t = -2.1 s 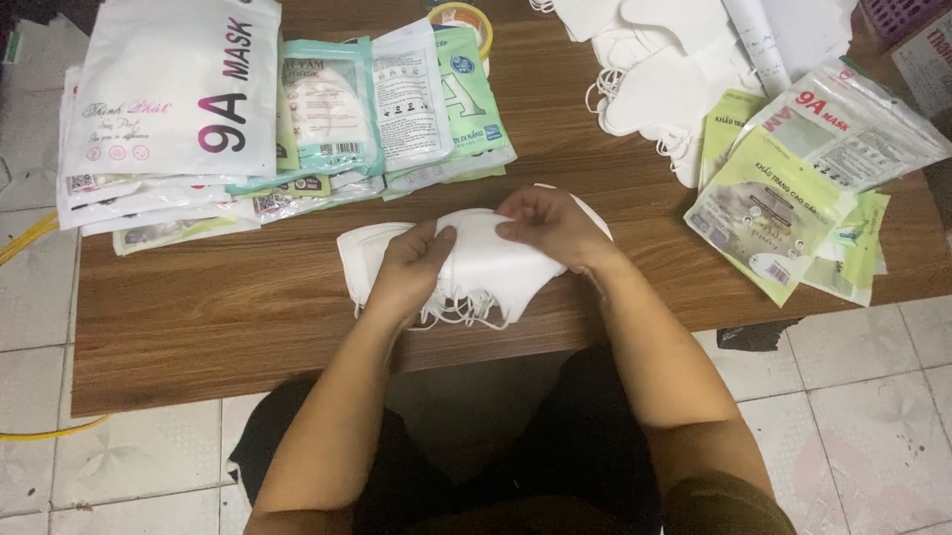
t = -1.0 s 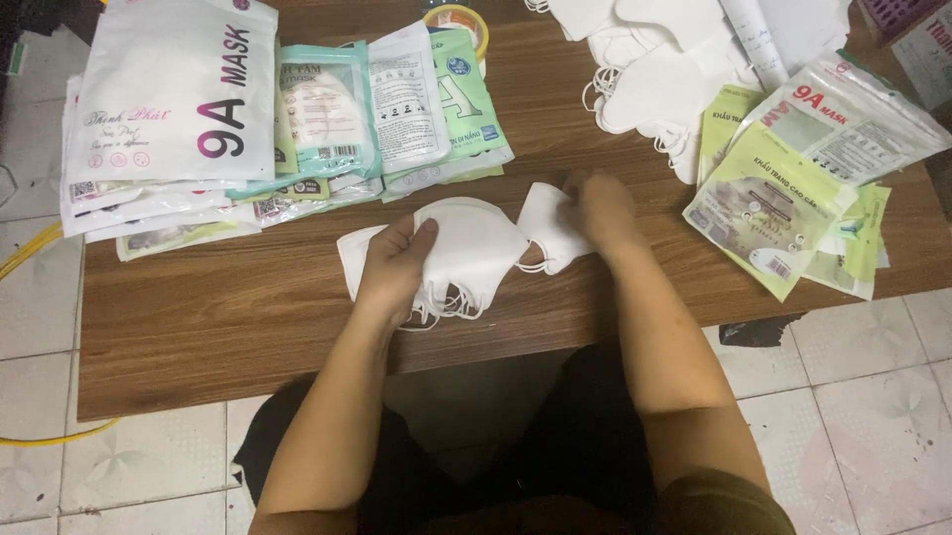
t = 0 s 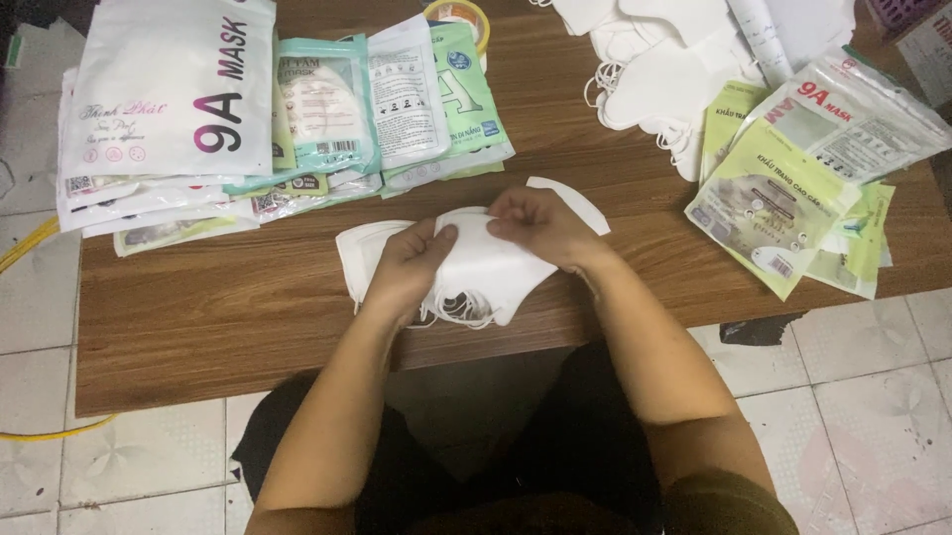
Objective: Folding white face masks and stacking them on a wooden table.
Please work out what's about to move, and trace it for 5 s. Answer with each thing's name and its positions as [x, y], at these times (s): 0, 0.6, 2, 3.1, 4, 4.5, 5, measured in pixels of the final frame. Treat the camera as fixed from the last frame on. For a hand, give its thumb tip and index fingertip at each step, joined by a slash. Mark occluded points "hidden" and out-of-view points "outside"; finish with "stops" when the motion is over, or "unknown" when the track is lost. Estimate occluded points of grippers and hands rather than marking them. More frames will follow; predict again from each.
stack of white face masks: [454, 275] [468, 264] [490, 298] [530, 324] [613, 283] stops
white face mask: [574, 205] [553, 216] [469, 258] [336, 244] [481, 247] [471, 242] [470, 245]
left hand: [447, 231]/[455, 228] [439, 227]/[446, 221] [429, 233]/[431, 230] [269, 234]/[266, 220] [442, 207]/[457, 208] stops
right hand: [493, 229]/[491, 222] [558, 202]/[573, 174] [485, 225]/[486, 218] [450, 283]/[432, 241] [587, 196]/[606, 158] stops

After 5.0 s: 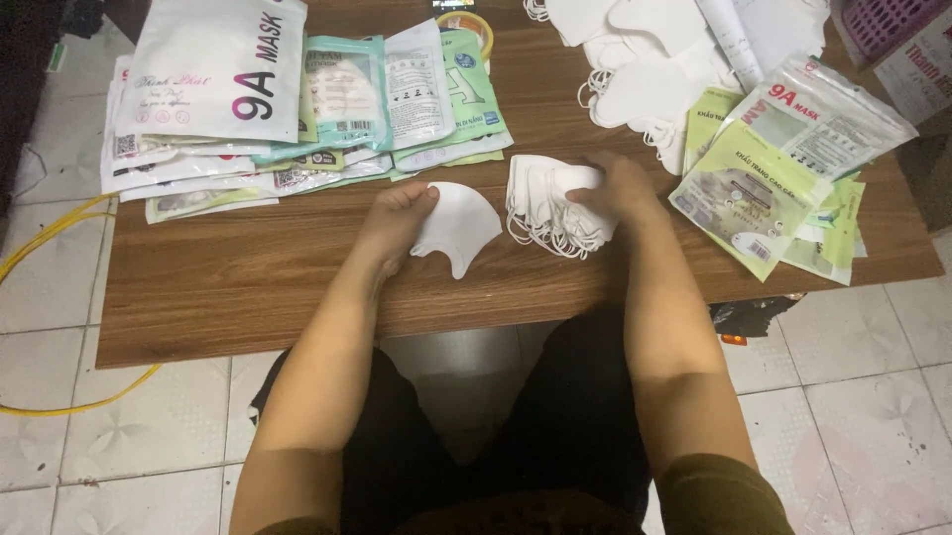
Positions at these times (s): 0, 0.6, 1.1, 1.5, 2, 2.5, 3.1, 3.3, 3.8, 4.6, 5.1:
white face mask: [574, 196] [514, 225] [476, 242] [455, 225] [458, 229] [447, 228] hidden hidden hidden hidden hidden
white face mask: hidden hidden [575, 200] [575, 200] [566, 200] [497, 235] [473, 240] [458, 227] [458, 227] [448, 224] hidden
white face mask: hidden hidden hidden hidden hidden hidden [569, 197] [569, 197] [565, 198] [511, 215] [475, 236]
bundle of folded white masks: hidden hidden [465, 245] [454, 229] [455, 233] [451, 236] [470, 249] [457, 237] [457, 237] [449, 235] [467, 249]
left hand: [430, 193]/[444, 193] [429, 195]/[444, 193] [441, 206]/[454, 206] [416, 193]/[429, 193] [420, 197]/[434, 197] [435, 203]/[449, 203] [445, 211]/[456, 207] [426, 200]/[439, 196] [427, 200]/[438, 196] [429, 201]/[439, 196] [435, 204]/[452, 203]
right hand: [571, 200]/[590, 165] [520, 203]/[520, 185] [476, 216]/[477, 207] [573, 200]/[578, 173] [575, 205]/[580, 187] [501, 220]/[499, 209] [483, 220]/[481, 205] [563, 182]/[562, 165] [575, 210]/[586, 170] [520, 206]/[521, 190] [479, 226]/[481, 214]

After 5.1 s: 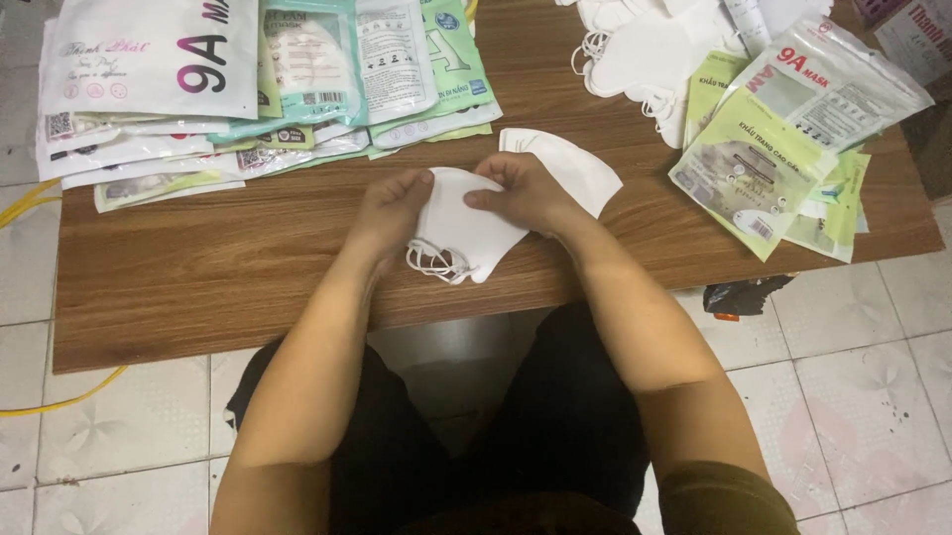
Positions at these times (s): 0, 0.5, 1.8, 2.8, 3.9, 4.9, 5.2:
white face mask: [470, 223] [462, 217] [453, 204] hidden hidden hidden hidden
white face mask: [577, 171] [577, 171] [554, 180] [484, 233] [474, 218] [450, 205] [448, 208]
bundle of folded white masks: [458, 229] [456, 221] [447, 211] [454, 240] [460, 222] [445, 216] [445, 217]
left hand: [422, 180]/[441, 179] [426, 185]/[435, 174] [415, 200]/[436, 180] [445, 198]/[450, 204] [431, 174]/[445, 194] [416, 190]/[437, 168] [410, 196]/[433, 182]
right hand: [471, 204]/[472, 191] [453, 219]/[462, 159] [570, 163]/[572, 149] [485, 198]/[487, 184] [480, 179]/[483, 167] [544, 178]/[570, 145] [548, 181]/[570, 156]

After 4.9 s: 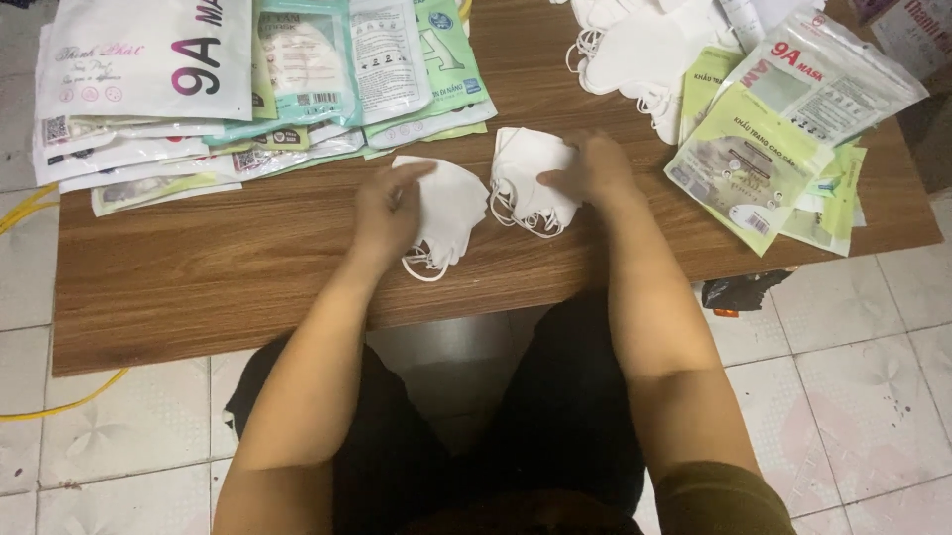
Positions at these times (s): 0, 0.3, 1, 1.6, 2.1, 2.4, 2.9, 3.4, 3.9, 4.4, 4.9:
white face mask: [540, 174] [543, 174] [537, 180] [519, 171] [465, 222] [451, 214] [447, 210] [450, 210] [438, 205] hidden hidden
white face mask: hidden hidden hidden hidden [561, 178] [561, 178] [561, 178] [538, 183] [532, 157] [473, 221] [455, 218]
left hand: [413, 190]/[435, 168] [408, 197]/[431, 183] [408, 191]/[429, 177] [404, 186]/[418, 170] [439, 184]/[437, 180] [420, 182]/[426, 177] [407, 175]/[414, 174] [407, 174]/[417, 177] [406, 170]/[417, 174] [421, 177]/[432, 182] [422, 181]/[432, 180]
right hand: [542, 177]/[567, 145] [545, 181]/[567, 156] [547, 179]/[555, 157] [536, 157]/[540, 147] [469, 201]/[469, 178] [481, 179]/[479, 154] [556, 183]/[562, 153] [554, 181]/[560, 161] [557, 131]/[563, 122] [474, 187]/[473, 181] [489, 162]/[489, 152]

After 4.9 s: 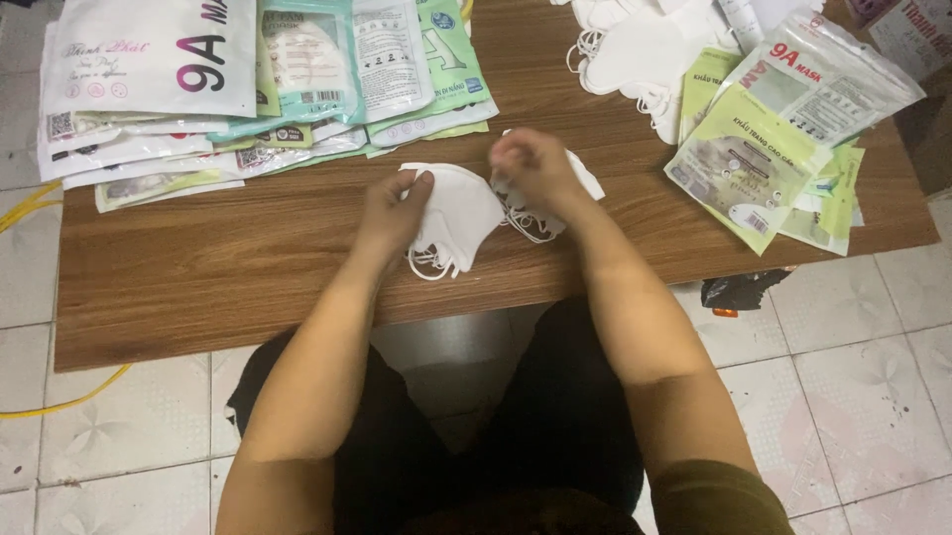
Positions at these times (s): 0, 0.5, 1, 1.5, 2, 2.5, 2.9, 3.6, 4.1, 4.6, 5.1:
white face mask: [573, 175] [573, 175] [538, 179] [540, 179] [543, 184] [495, 230] [492, 231] [461, 202] [460, 206] [450, 207] [440, 206]
white face mask: hidden hidden hidden hidden hidden [551, 170] [551, 170] [551, 170] [535, 176] [531, 167] [500, 214]
left hand: [424, 180]/[434, 180] [418, 177]/[429, 179] [416, 179]/[427, 180] [417, 178]/[427, 179] [421, 184]/[419, 183] [430, 189]/[446, 190] [442, 193]/[450, 188] [409, 173]/[418, 167] [415, 175]/[424, 170] stops
right hand: [490, 161]/[490, 152] [539, 179]/[552, 148] [539, 182]/[552, 155] [539, 182]/[551, 155] [527, 179]/[534, 163] [468, 227]/[472, 202] [461, 223]/[470, 204] [536, 175]/[555, 140] [539, 177]/[551, 148] [541, 148]/[546, 136] [487, 184]/[489, 172]

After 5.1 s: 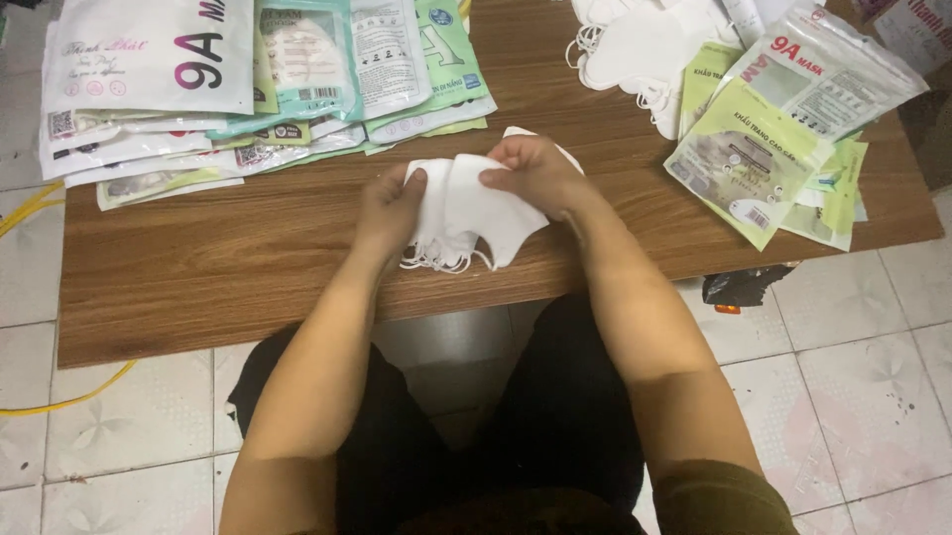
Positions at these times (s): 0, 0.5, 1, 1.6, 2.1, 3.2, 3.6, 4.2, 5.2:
white face mask: [491, 208] [475, 222] [451, 200] [443, 199] hidden hidden hidden hidden hidden
white face mask: hidden [552, 161] [527, 168] [519, 138] [470, 208] [455, 205] [453, 206] [443, 200] hidden
white face mask: hidden hidden hidden hidden [552, 160] [524, 169] [522, 170] [524, 170] [468, 205]
bundle of folded white masks: [434, 217] [458, 233] [444, 211] [438, 209] [451, 219] [448, 214] [448, 215] [440, 210] [453, 211]
left hand: [415, 175]/[429, 169] [435, 186]/[446, 183] [412, 170]/[421, 166] [405, 171]/[415, 166] [421, 176]/[432, 172] [423, 179]/[431, 174] [424, 180]/[431, 173] [416, 174]/[423, 168] [424, 175]/[428, 170]
right hand: [485, 181]/[488, 169] [464, 195]/[463, 185] [536, 169]/[546, 142] [537, 126]/[543, 119] [469, 189]/[469, 185] [522, 173]/[540, 135] [522, 178]/[534, 154] [507, 158]/[506, 135] [477, 185]/[480, 171]

